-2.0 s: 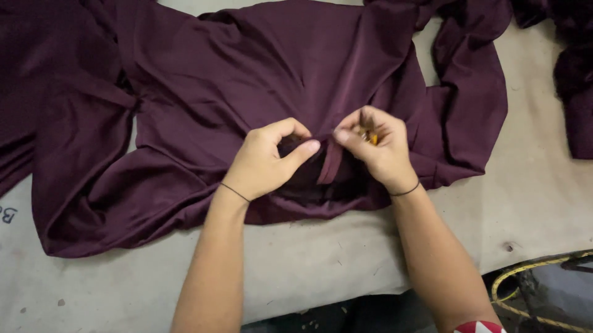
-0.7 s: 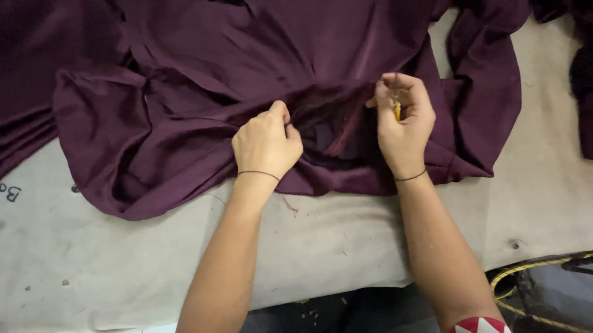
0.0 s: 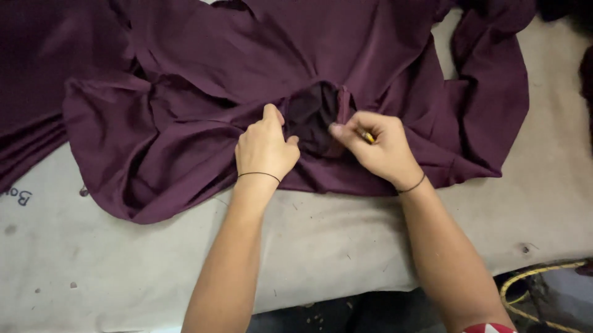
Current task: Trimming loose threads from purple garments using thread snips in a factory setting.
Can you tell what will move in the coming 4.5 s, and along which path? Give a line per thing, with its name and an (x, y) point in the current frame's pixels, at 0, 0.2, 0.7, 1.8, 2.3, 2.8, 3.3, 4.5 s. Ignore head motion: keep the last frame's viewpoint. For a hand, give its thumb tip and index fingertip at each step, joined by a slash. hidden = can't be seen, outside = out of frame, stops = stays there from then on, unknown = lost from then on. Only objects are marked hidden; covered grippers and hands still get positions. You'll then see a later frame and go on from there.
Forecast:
purple long-sleeved zip top: (296, 79) (291, 79) (296, 72) (301, 72) (305, 71) (300, 72) (307, 70) (307, 66)
yellow thread snips: (367, 136) (335, 158) (350, 145) (363, 121) (389, 107) (443, 102) (447, 99) (457, 94)
left hand: (296, 139)/(281, 125) (284, 122)/(280, 108) (285, 101)/(283, 80) (276, 112)/(271, 90) (254, 111)/(258, 87) (277, 124)/(268, 105) (284, 108)/(283, 99) (330, 121)/(333, 116)
right hand: (336, 131)/(339, 135) (319, 177)/(319, 159) (340, 144)/(341, 126) (352, 127)/(353, 124) (359, 119)/(376, 125) (417, 88)/(440, 102) (439, 84)/(446, 86) (432, 84)/(441, 87)

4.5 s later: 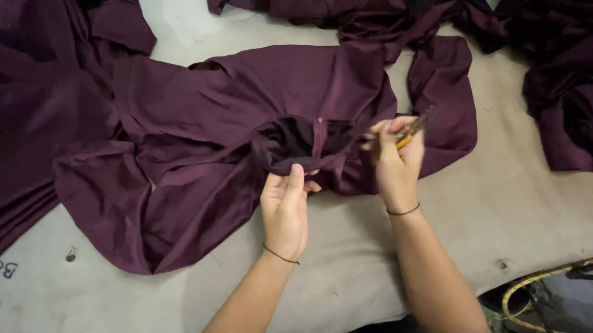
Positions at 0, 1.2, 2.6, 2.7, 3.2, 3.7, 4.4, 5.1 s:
purple long-sleeved zip top: (273, 120) (267, 119) (268, 121) (270, 120) (269, 121) (268, 140) (265, 147) (258, 148)
yellow thread snips: (410, 132) (341, 165) (373, 141) (381, 142) (405, 128) (376, 190) (478, 113) (378, 140)
left hand: (299, 167)/(302, 161) (297, 163)/(288, 156) (289, 170)/(298, 172) (306, 176)/(314, 189) (269, 169)/(255, 153) (304, 208)/(323, 196) (334, 187)/(336, 162) (296, 158)/(299, 137)
right hand: (386, 125)/(394, 127) (332, 169)/(338, 151) (338, 145)/(368, 152) (347, 149)/(375, 148) (389, 159)/(401, 146) (356, 197)/(370, 199) (434, 101)/(453, 116) (354, 130)/(346, 147)

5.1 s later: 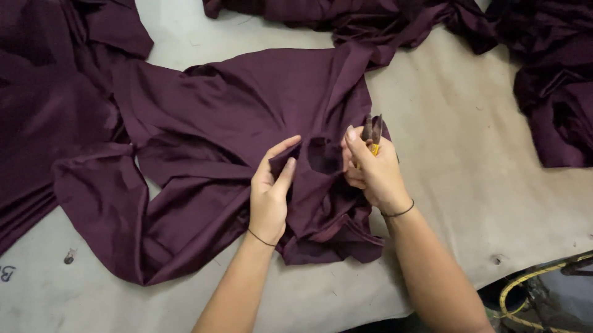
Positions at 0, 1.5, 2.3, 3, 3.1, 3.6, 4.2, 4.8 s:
yellow thread snips: (372, 139) (358, 174) (340, 180) stops
left hand: (293, 158)/(295, 137) (305, 171)/(307, 164) (306, 173)/(309, 168) (307, 179)/(308, 179) (307, 181)/(309, 180) (304, 176)/(308, 174) (311, 179)/(313, 176) (314, 181)/(315, 177)
right hand: (349, 130)/(342, 146) (371, 151)/(339, 138) (322, 180)/(324, 172) stops

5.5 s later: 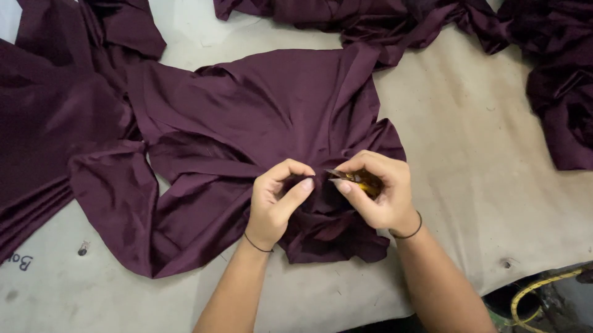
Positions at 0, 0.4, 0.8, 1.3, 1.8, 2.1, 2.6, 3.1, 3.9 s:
purple long-sleeved zip top: (262, 150) (259, 151) (260, 150) (260, 151) (259, 152) (258, 150) (255, 153) (255, 153) (285, 62)
yellow thread snips: (352, 180) (348, 192) (347, 192) (347, 190) (347, 188) (373, 161) (407, 126) (417, 104) (479, 11)
left hand: (311, 179)/(314, 178) (317, 195)/(320, 197) (317, 194)/(321, 199) (313, 188)/(318, 191) (314, 189)/(320, 191) (338, 202)/(330, 191) (416, 301)/(394, 267) (360, 217)/(351, 218) outside
right hand: (335, 177)/(336, 174) (334, 195)/(332, 192) (330, 195)/(332, 196) (330, 194)/(331, 188) (329, 189)/(331, 189) (376, 136)/(367, 139) (409, 108)/(398, 117) (407, 97)/(397, 110) outside

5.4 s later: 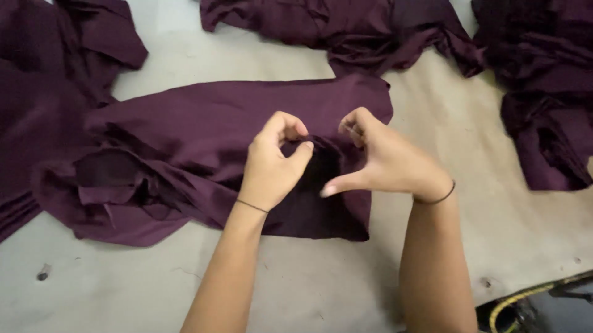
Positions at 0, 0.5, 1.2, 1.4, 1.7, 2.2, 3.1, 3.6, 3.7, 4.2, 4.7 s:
purple long-sleeved zip top: (236, 157) (237, 151) (245, 149) (248, 148) (251, 149) (236, 140) (233, 143) (241, 147) (243, 147) (251, 147) (251, 149)
yellow thread snips: hidden (385, 105) (395, 121) (410, 121) (413, 115) (450, 98) (397, 109) (427, 98) (454, 91) (465, 87) (372, 125)
left hand: (308, 146)/(304, 136) (286, 146)/(294, 132) (278, 139)/(281, 133) (285, 150)/(286, 152) (281, 152)/(295, 147) (291, 164)/(295, 160) (300, 155)/(300, 149) (282, 153)/(284, 144) (276, 151)/(277, 143) (277, 145)/(279, 141) (288, 160)/(294, 144)
right hand: (328, 186)/(343, 130) (357, 118)/(346, 116) (360, 132)/(359, 129) (381, 133)/(374, 140) (385, 129)/(377, 135) (429, 103)/(419, 110) (359, 114)/(361, 86) (391, 103)/(396, 107) (416, 93)/(422, 98) (430, 80)/(426, 78) (331, 132)/(334, 131)

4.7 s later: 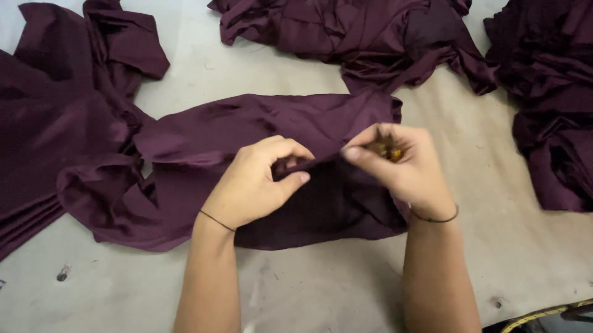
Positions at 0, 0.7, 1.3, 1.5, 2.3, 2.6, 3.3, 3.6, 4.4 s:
purple long-sleeved zip top: (269, 166) (284, 173) (285, 170) (293, 176) (296, 152) (308, 163) (304, 179) (302, 179) (307, 178)
yellow thread snips: (387, 148) (488, 112) (370, 155) (394, 148) (528, 115) (498, 110) (421, 133) (378, 146) (374, 149)
left hand: (304, 178)/(310, 164) (277, 146)/(287, 143) (306, 162)/(306, 175) (287, 161)/(297, 162) (343, 160)/(347, 153) (337, 158)/(327, 140) (314, 140)/(301, 167) (312, 139)/(329, 145) (328, 152)/(346, 143)
right hand: (346, 153)/(350, 152) (443, 105)/(448, 111) (334, 167)/(330, 161) (359, 149)/(362, 148) (502, 87)/(508, 126) (480, 80)/(488, 114) (399, 111)/(397, 77) (361, 149)/(370, 122) (362, 149)/(368, 131)

